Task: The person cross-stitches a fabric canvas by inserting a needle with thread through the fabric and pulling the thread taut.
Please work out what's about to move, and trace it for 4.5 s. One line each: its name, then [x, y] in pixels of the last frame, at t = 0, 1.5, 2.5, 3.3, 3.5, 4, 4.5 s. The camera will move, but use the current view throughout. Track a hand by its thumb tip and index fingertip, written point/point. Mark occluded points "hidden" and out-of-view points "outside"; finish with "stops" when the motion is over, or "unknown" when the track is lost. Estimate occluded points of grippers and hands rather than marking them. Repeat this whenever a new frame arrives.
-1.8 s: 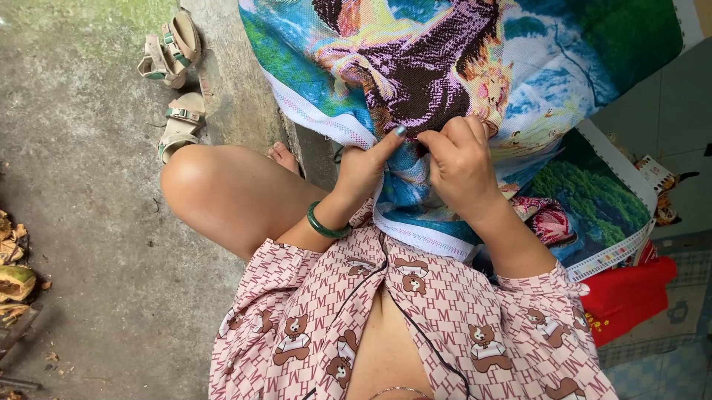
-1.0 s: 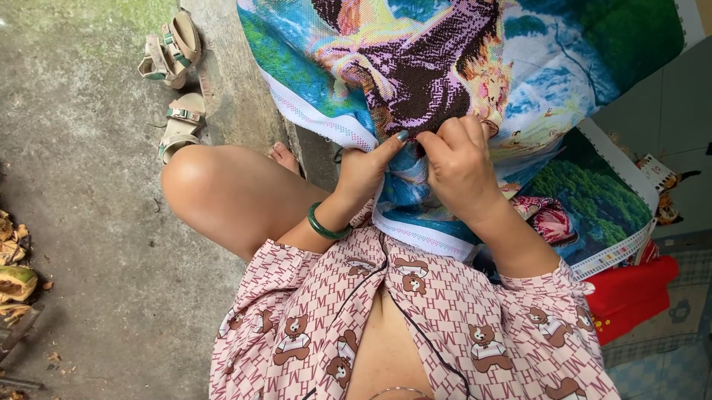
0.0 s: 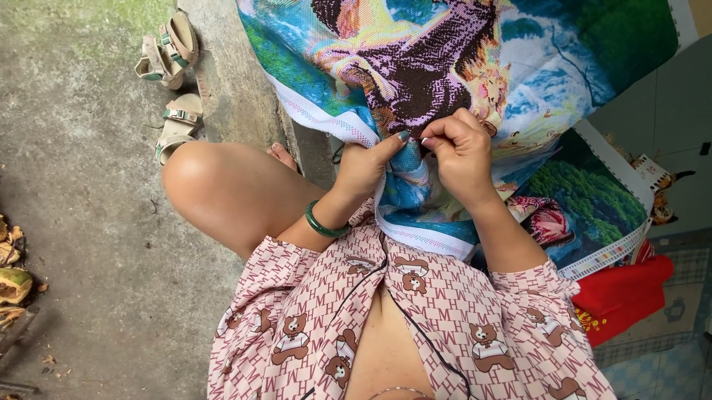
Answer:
colorful printed cross-stitch canvas: [443, 90] [517, 129] [442, 82] [439, 85] stops
needle with red thread: [416, 139] [577, 271] [404, 133] stops
left hand: [407, 137]/[396, 126] [480, 162]/[468, 152] [396, 124]/[382, 110] [396, 122]/[387, 109] [396, 121]/[387, 110] [402, 124]/[388, 113] [397, 135]/[385, 121]
right hand: [422, 133]/[423, 137] [504, 245]/[489, 223] [408, 144]/[407, 134] [410, 142]/[409, 134] [411, 143]/[409, 134] [408, 139]/[408, 134] [407, 137]/[409, 139]

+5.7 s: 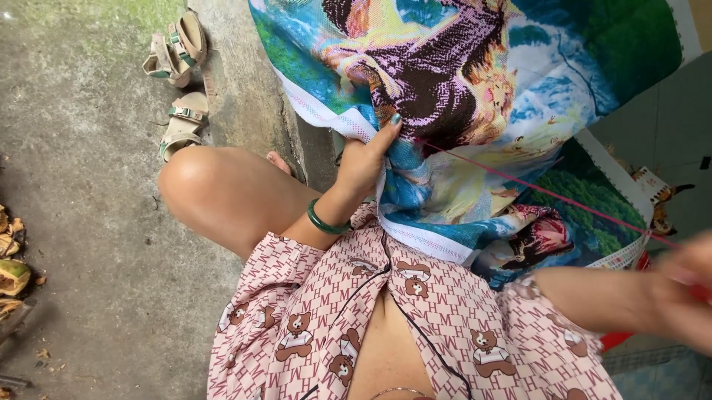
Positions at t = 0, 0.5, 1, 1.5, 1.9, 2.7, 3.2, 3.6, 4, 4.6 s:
needle with red thread: hidden [492, 158] [414, 146] [413, 144] [413, 144] [403, 140] [703, 276] [498, 175] [412, 144] [411, 144]
left hand: [403, 123]/[389, 122] [403, 127]/[384, 121] [404, 136]/[391, 125] [403, 135]/[393, 123] [407, 139]/[394, 126] [411, 135]/[398, 124] [407, 120]/[388, 120] [410, 141]/[395, 123] stops

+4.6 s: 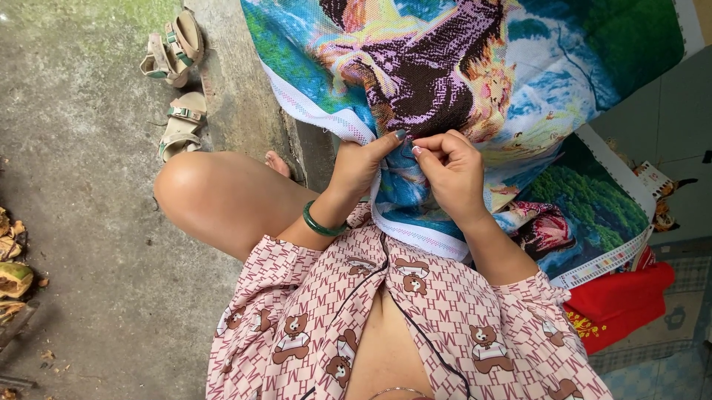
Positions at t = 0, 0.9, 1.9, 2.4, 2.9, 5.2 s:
needle with red thread: [411, 141] [412, 142] [453, 148] [479, 151] [412, 142] hidden
left hand: [406, 134]/[395, 119] [406, 139]/[397, 125] [396, 125]/[394, 120] [415, 136]/[396, 123] [416, 137]/[399, 122] [420, 120]/[394, 113]

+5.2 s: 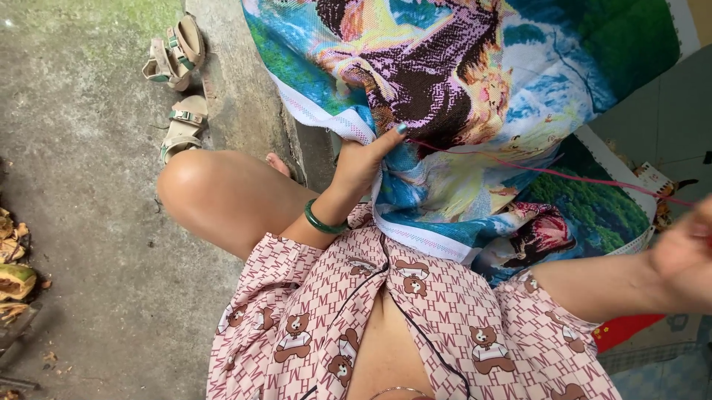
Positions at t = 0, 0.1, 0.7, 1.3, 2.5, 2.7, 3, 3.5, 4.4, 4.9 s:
needle with red thread: hidden [621, 209] [408, 147] [408, 146] [407, 147] [407, 144] [429, 145] [422, 144] [411, 143] [409, 140]
left hand: [414, 124]/[389, 116] [418, 134]/[393, 121] [415, 143]/[397, 126] [416, 141]/[397, 130] [402, 147]/[389, 133] [408, 143]/[395, 131] [405, 138]/[395, 126] [402, 129]/[386, 123] stops

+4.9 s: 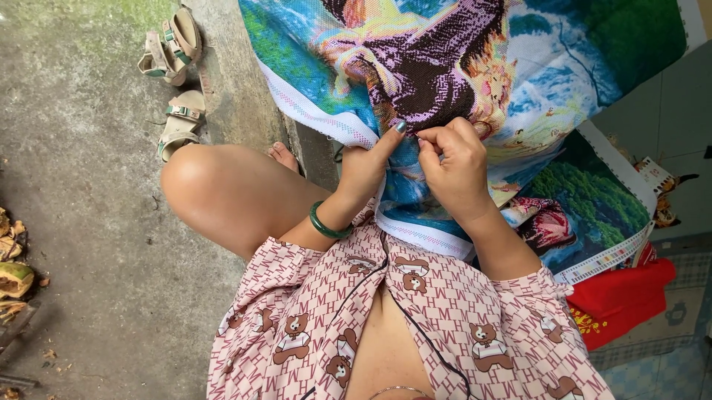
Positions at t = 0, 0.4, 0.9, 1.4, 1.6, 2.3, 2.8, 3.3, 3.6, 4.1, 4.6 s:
needle with red thread: [413, 134] [416, 132] [414, 131] [413, 134] [413, 134] [415, 133] [413, 135] [417, 136] [418, 135] [445, 163] [664, 172]
left hand: [403, 126]/[390, 117] [407, 139]/[393, 117] [403, 136]/[389, 124] [402, 130]/[390, 125] [402, 128]/[390, 123] [408, 134]/[390, 118] [407, 131]/[393, 118] [406, 136]/[395, 117] [417, 132]/[406, 117] [400, 128]/[392, 120] [404, 115]/[386, 115]
right hand: [425, 139]/[421, 134] [426, 134]/[423, 131] [424, 135]/[420, 133] [425, 137]/[419, 134] [424, 136]/[419, 133] [423, 133]/[422, 132] [418, 136]/[420, 136] [418, 136]/[422, 136] [420, 130]/[436, 123] [477, 164]/[471, 168] [687, 144]/[687, 123]

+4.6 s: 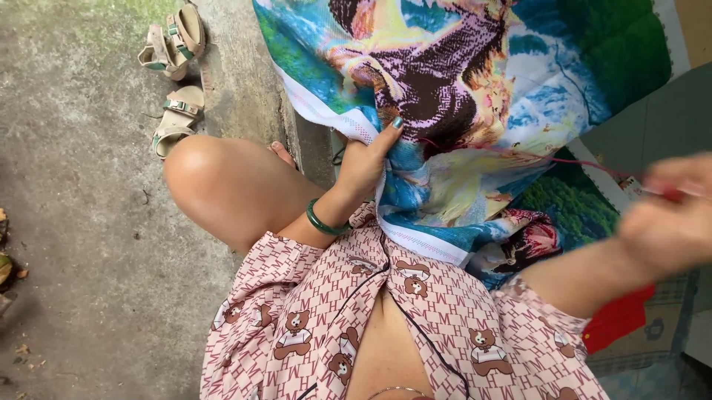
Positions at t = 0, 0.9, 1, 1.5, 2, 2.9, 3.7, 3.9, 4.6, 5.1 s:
needle with red thread: [656, 187] [412, 145] [413, 146] [413, 145] [415, 145] [420, 150] [414, 166] [415, 150] stops
left hand: [411, 120]/[390, 119] [413, 144]/[395, 130] [414, 144]/[396, 131] [408, 147]/[393, 132] [408, 135]/[398, 125] [417, 135]/[401, 125] [401, 138]/[386, 128] [409, 138]/[393, 126] [406, 138]/[394, 124] [404, 143]/[395, 130]
right hand: [679, 161]/[679, 141] [419, 153]/[419, 144] [417, 153]/[418, 144] [417, 152]/[416, 145] [416, 149]/[418, 149] [420, 143]/[420, 159] [419, 170]/[415, 163] [419, 157]/[418, 148] [418, 155]/[416, 146] [414, 151]/[417, 151]

